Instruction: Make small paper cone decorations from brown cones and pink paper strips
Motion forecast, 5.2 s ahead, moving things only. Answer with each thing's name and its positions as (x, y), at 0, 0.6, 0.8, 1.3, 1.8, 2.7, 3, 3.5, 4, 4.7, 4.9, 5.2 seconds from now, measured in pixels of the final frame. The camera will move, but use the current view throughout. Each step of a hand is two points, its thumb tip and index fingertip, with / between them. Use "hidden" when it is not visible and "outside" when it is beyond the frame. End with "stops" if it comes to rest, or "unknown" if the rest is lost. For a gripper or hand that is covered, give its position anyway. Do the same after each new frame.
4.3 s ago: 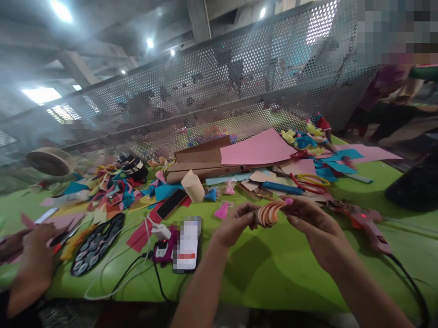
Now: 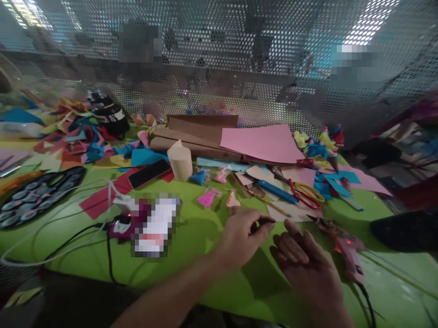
brown paper cone with swirled top: (233, 203) (233, 203) (233, 203) (233, 203) (232, 198) (226, 202) (226, 200) (237, 219) (238, 227) stops
small bag of bright pink clay: (207, 199) (207, 199) (207, 199) (207, 199) (207, 199) (207, 199) (207, 199) (207, 199) (210, 198) (239, 199) (236, 202) (234, 206)
left hand: (272, 224)/(275, 225) (268, 227)/(272, 230) (267, 230)/(272, 234) (274, 242)/(277, 248) (242, 195)/(239, 205) (224, 217)/(219, 213) (225, 214)/(219, 209) (244, 236)/(230, 233) (212, 205)/(203, 195) (241, 206)/(240, 192) (239, 204)/(238, 197) (234, 207)/(231, 205)
right hand: (304, 233)/(287, 225) (301, 234)/(281, 229) (309, 233)/(292, 229) (317, 228)/(320, 241) (309, 248)/(318, 258) (323, 246)/(321, 250) (320, 246)/(321, 249) (320, 241)/(322, 251) (321, 239)/(322, 250) (264, 196)/(264, 188) (256, 193)/(257, 189) (246, 203)/(245, 210)

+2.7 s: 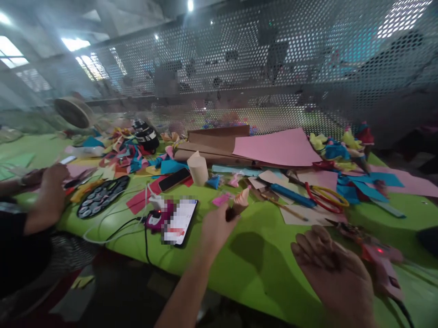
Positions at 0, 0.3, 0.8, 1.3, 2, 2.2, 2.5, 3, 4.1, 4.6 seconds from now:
brown paper cone with swirled top: (240, 203) (238, 201) (249, 219) (248, 224) stops
small bag of bright pink clay: (221, 200) (221, 200) (221, 200) (225, 199) (248, 197) (246, 201) (243, 203) (248, 205) (244, 207) (245, 208)
left hand: (238, 217)/(233, 213) (238, 214)/(233, 209) (258, 236)/(245, 233) (227, 206)/(219, 197) (251, 205)/(250, 192) (250, 204)/(248, 197) (246, 207)/(243, 205) (248, 209)/(248, 202) (243, 203)/(245, 208) (242, 208)/(244, 210)
right hand: (329, 242)/(334, 249) (329, 243)/(335, 249) (328, 238)/(335, 251) (329, 236)/(334, 249) (267, 193)/(269, 187) (261, 192)/(264, 189) (252, 200)/(254, 208) (254, 202)/(256, 208) (250, 206)/(248, 203) (248, 209)/(245, 207)

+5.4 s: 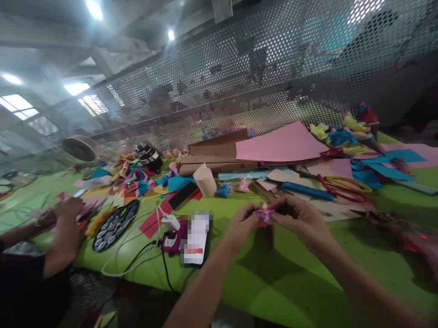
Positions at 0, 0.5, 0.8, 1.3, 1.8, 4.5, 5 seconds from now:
small bag of bright pink clay: (264, 215) (262, 216) (262, 218) (260, 216) (238, 203) (227, 209) (227, 209)
small piece of pink clay: hidden hidden hidden (268, 214) (272, 206) hidden hidden
left hand: (266, 214)/(264, 215) (269, 211)/(263, 215) (267, 214)/(261, 216) (270, 216)/(261, 216) (244, 200)/(241, 200) (260, 230)/(277, 207) (261, 220)/(276, 201)
right hand: (270, 214)/(269, 213) (267, 213)/(264, 212) (265, 214)/(265, 214) (263, 215)/(265, 213) (273, 206)/(272, 202) (267, 226)/(260, 185) (268, 212)/(264, 179)

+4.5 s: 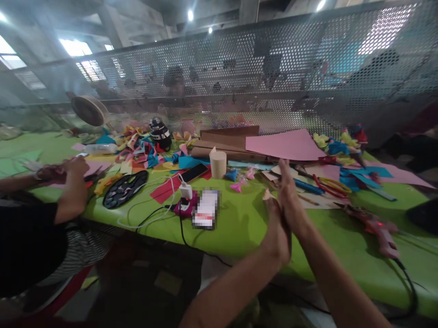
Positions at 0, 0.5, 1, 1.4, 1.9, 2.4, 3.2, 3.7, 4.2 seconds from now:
left hand: (267, 202)/(284, 185) (271, 193)/(284, 181) (263, 192)/(282, 178) (256, 189)/(279, 177) (261, 189)/(270, 175) (258, 189)/(266, 176) (247, 190)/(268, 177) unknown
right hand: (281, 192)/(277, 164) (280, 186)/(278, 163) (271, 183)/(272, 160) (270, 173)/(267, 158) (263, 177)/(263, 158) (260, 183)/(260, 161) (267, 169)/(263, 153) (248, 189)/(247, 167) (255, 184)/(255, 163)

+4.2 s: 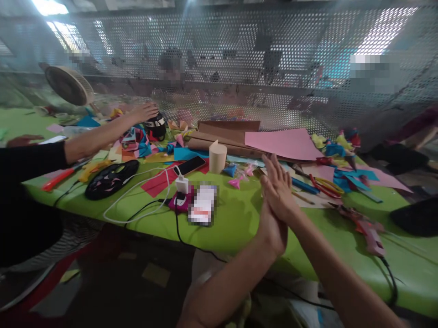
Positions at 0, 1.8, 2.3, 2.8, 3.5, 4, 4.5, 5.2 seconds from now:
small piece of pink clay: hidden hidden hidden (280, 219) hidden hidden (259, 206) (284, 186)
left hand: (264, 186)/(275, 173) (260, 187)/(256, 171) unknown
right hand: (258, 181)/(259, 159) (261, 187)/(262, 163) (262, 182)/(265, 158) (264, 162)/(267, 144) (247, 188)/(248, 161) (245, 178)/(244, 155) (264, 198)/(259, 197) (288, 187)/(284, 191)

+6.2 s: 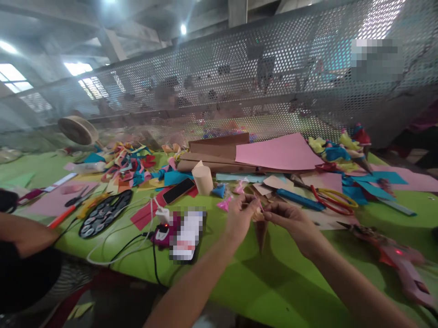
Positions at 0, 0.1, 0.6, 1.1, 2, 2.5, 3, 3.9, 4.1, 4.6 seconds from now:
small piece of pink clay: (261, 210) (262, 209) (265, 212) (264, 214) (264, 214) (265, 214) (263, 221) stops
left hand: (261, 198)/(258, 204) (261, 199)/(259, 202) (268, 217)/(264, 209) (264, 216)/(263, 212) (260, 212)/(264, 215) (264, 216)/(266, 216) (258, 224)/(261, 222) (254, 225)/(257, 223) (255, 226)/(257, 223) (258, 228)/(260, 224)
right hand: (262, 212)/(263, 214) (264, 212)/(264, 214) (267, 214)/(266, 215) (268, 214)/(267, 213) (268, 212)/(267, 216) (267, 213)/(267, 216) (268, 220)/(264, 221) (269, 222)/(265, 221) stops

